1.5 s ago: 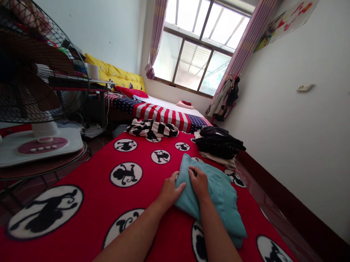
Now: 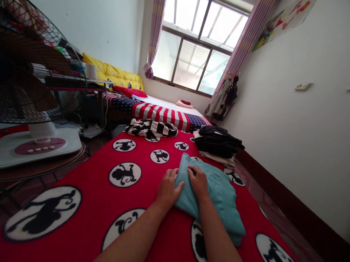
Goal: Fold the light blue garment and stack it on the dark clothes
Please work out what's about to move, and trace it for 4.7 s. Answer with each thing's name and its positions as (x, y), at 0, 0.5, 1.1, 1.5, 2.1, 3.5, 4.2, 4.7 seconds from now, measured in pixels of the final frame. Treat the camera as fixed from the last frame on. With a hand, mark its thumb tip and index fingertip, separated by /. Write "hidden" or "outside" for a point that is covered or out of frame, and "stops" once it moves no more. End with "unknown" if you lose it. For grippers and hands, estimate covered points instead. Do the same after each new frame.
left hand: (182, 181)/(180, 170) (182, 183)/(186, 182) stops

